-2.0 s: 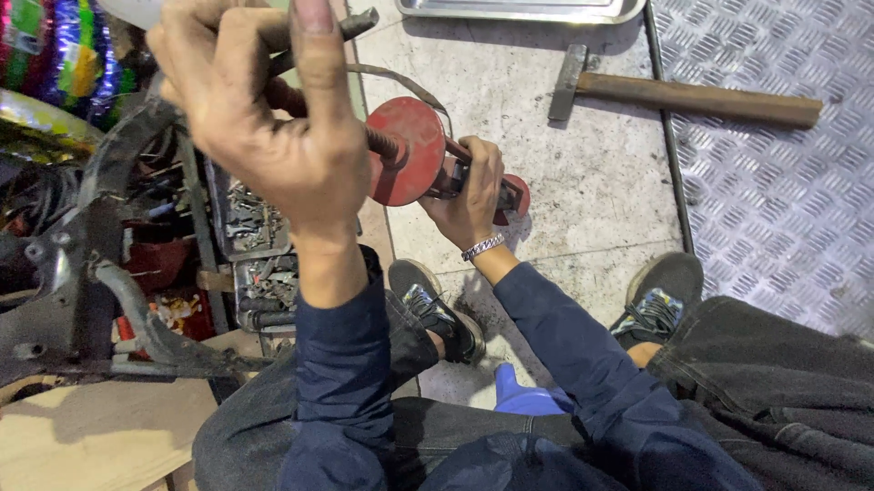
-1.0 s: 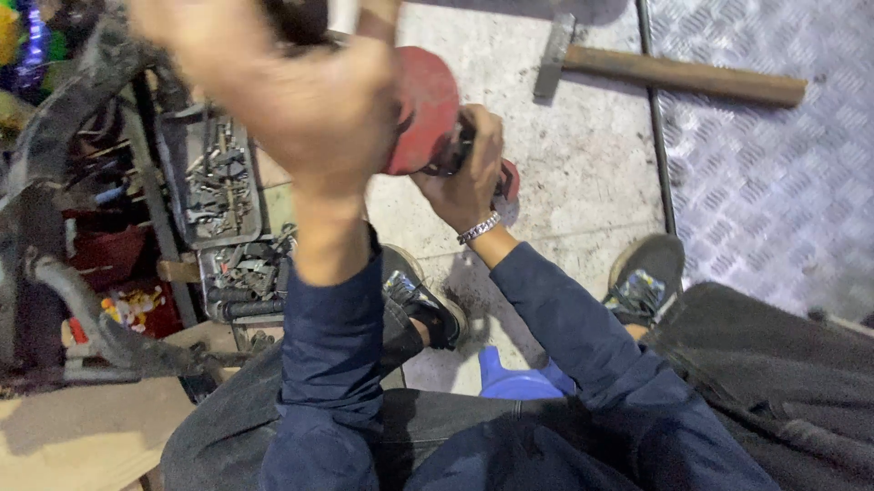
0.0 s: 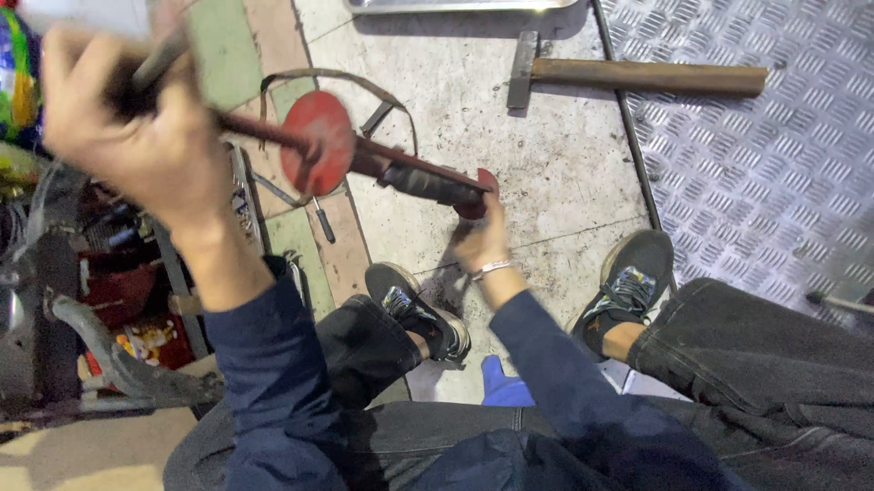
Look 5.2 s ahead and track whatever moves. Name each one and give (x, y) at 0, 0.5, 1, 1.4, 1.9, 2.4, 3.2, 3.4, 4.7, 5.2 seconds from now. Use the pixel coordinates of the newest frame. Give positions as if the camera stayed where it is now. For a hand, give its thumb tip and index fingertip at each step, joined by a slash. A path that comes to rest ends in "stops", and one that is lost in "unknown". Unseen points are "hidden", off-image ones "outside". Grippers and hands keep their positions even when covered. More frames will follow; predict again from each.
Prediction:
red spring compressor with shock absorber: (366, 158) (435, 208) (445, 202) (425, 221) (417, 241) (434, 192) (514, 170) (557, 156) (572, 160) (540, 133)
left hand: (172, 18)/(152, 85) (234, 255)/(257, 270) (311, 238)/(339, 232) (298, 233)/(306, 221) (300, 233)/(315, 221) (211, 251)/(227, 238) (453, 32)/outside (593, 37)/(523, 74) outside outside
right hand: (508, 190)/(477, 208) (445, 181)/(484, 167) (425, 206)/(450, 190) (431, 227)/(461, 182) (415, 264)/(449, 184) (484, 202)/(502, 134) (478, 146)/(515, 52) (553, 75)/(576, 71) (535, 134)/(592, 14) (499, 85)/(553, 19)

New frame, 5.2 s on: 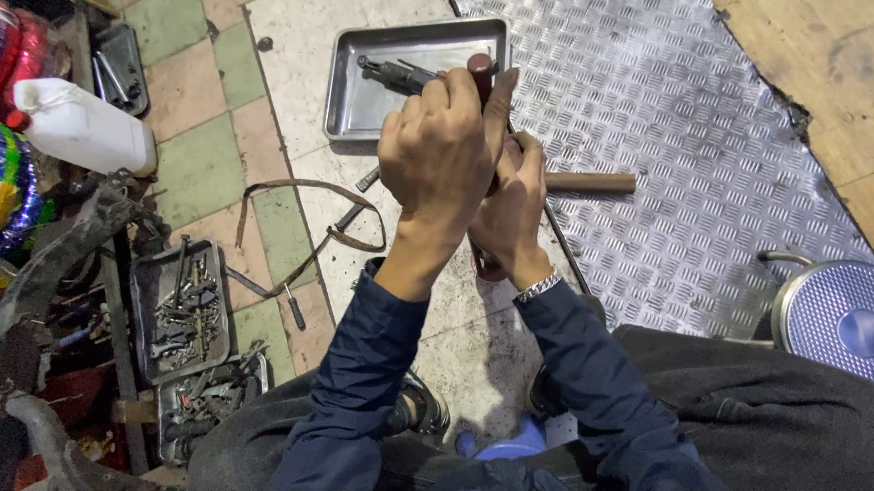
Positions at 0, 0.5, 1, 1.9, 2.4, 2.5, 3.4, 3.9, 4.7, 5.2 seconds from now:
red spring compressor with shock absorber: (488, 198) (471, 210) (411, 219) (430, 278) (436, 279) (437, 278) (437, 277) (440, 274) (348, 252) (424, 307)
left hand: (510, 70)/(455, 93) (489, 139)/(451, 128) (304, 185)/(302, 168) (309, 282)/(309, 296) (309, 284)/(311, 293) (314, 280)/(314, 288) (321, 293)/(318, 302) (318, 295)/(314, 306) (233, 280)/(226, 276) (340, 254)/(333, 242)
right hand: (458, 174)/(487, 138) (451, 241)/(457, 177) (397, 225)/(398, 214) (437, 307)/(436, 257) (466, 305)/(448, 260) (467, 303)/(449, 257) (381, 279)/(379, 258) (383, 276)/(380, 255) (353, 276)/(328, 237) (414, 328)/(394, 311)

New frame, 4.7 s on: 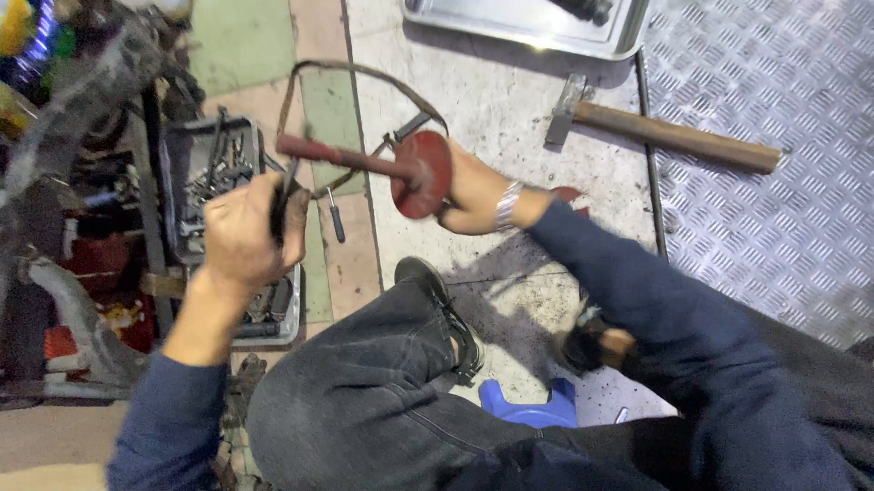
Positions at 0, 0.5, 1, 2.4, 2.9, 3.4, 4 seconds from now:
red spring compressor with shock absorber: (444, 180) (559, 288) (506, 242) (615, 140) (628, 123) (587, 151) (529, 155)
left hand: (304, 192)/(296, 185) (490, 207)/(477, 185) (390, 48)/(372, 78) (679, 144)/(674, 85) outside/(652, 56) outside/(424, 100) outside
right hand: (435, 208)/(416, 153) (523, 301)/(503, 276) (441, 242)/(477, 184) (515, 132)/(532, 76) (517, 100)/(601, 51) (540, 193)/(533, 136) (460, 163)/(468, 129)

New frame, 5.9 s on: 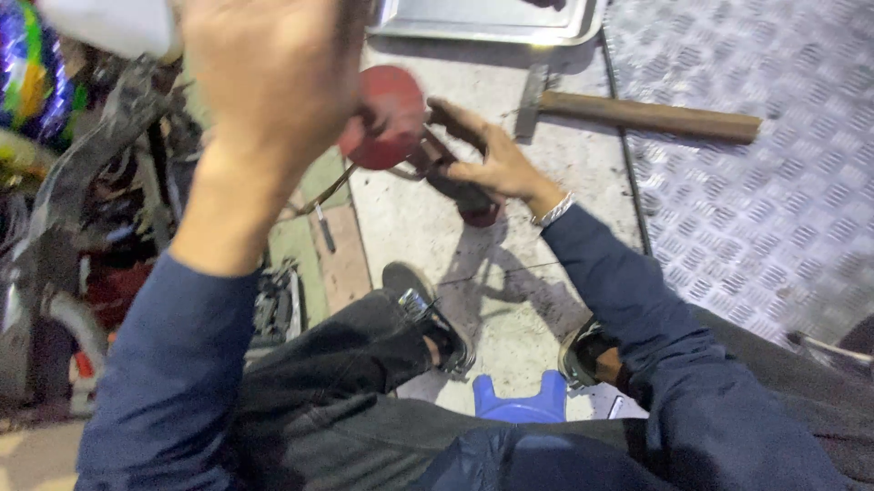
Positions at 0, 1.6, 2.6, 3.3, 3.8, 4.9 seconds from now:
red spring compressor with shock absorber: (417, 143) (346, 261) (385, 223) (410, 199) (407, 200) (404, 208)
red-handled screwdriver: hidden hidden (509, 145) (584, 120) (592, 126) (583, 130)
left hand: outside (179, 214)/(166, 225) (221, 248)/(237, 262) (277, 221)/(295, 227) (266, 252)/(292, 239) (240, 261)/(265, 250)
right hand: (443, 173)/(438, 97) (537, 93)/(533, 98) (486, 168)/(486, 162) (520, 145)/(510, 128) (536, 162)/(522, 148) (541, 175)/(527, 160)

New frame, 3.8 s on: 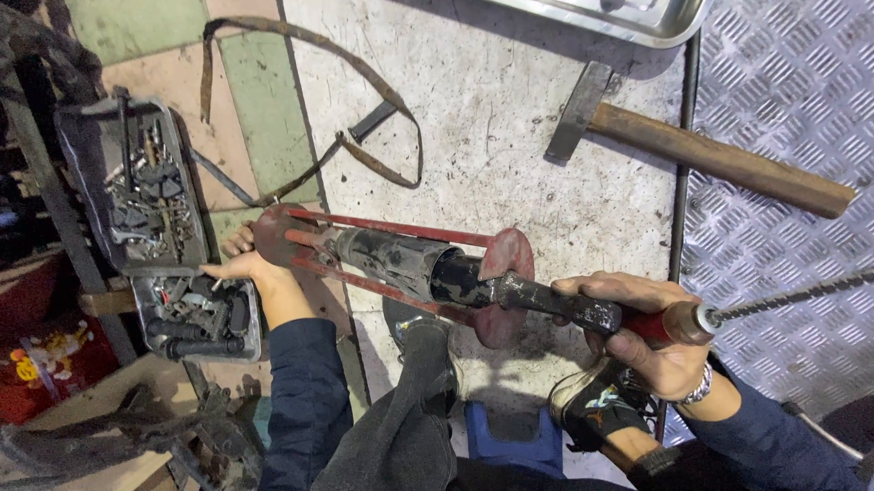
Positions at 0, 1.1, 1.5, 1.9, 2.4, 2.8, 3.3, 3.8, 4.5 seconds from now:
red spring compressor with shock absorber: (396, 262) (390, 264) (394, 265) (396, 263) (448, 216) (453, 219) (413, 246) (384, 243) (365, 284)
red-handled screwdriver: (717, 316) (684, 279) (686, 297) (680, 292) (682, 168) (675, 170) (592, 275) (545, 325) (583, 294)
left hand: (200, 273)/(237, 258) (166, 281)/(199, 269) (192, 280)/(222, 268) (209, 273)/(232, 265) (236, 216)/(267, 225) (468, 243)/(445, 185) (447, 266)/(433, 210) (439, 241)/(426, 192) (416, 285)/(379, 253)
right hand: (611, 338)/(586, 290) (603, 321)/(582, 281) (599, 336)/(574, 296) (599, 322)/(570, 280) (636, 170)/(625, 179) (630, 175)/(622, 181) (567, 293)/(581, 269) (519, 310)/(531, 315) (516, 293)/(511, 259)

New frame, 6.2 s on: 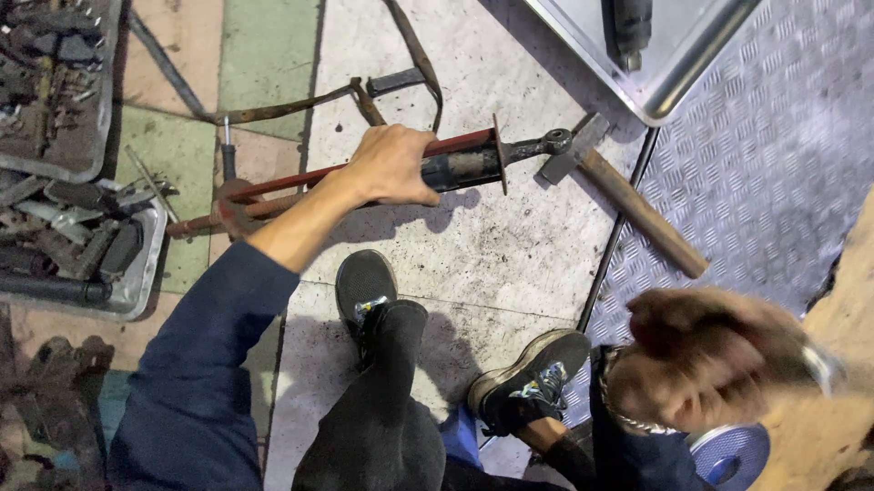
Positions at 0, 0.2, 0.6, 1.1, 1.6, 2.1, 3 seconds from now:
red spring compressor with shock absorber: (376, 175) (356, 201) (364, 170) (404, 247) (405, 272) (364, 324) (401, 212)
red-handled screwdriver: (799, 357) (566, 239) (632, 204) (631, 256) (538, 231) (513, 271) (591, 246)
left hand: (441, 202)/(433, 148) (448, 188)/(430, 159) (428, 213)/(422, 179) (414, 277)/(420, 215) (414, 278)/(380, 244) (329, 313)/(320, 288) (444, 231)/(458, 190)
right hand: (704, 312)/(709, 303) (554, 222)/(572, 222) (568, 236)/(572, 238) (574, 268)/(552, 242) (476, 285)/(473, 241) (463, 344)/(450, 294) (565, 233)/(565, 238)

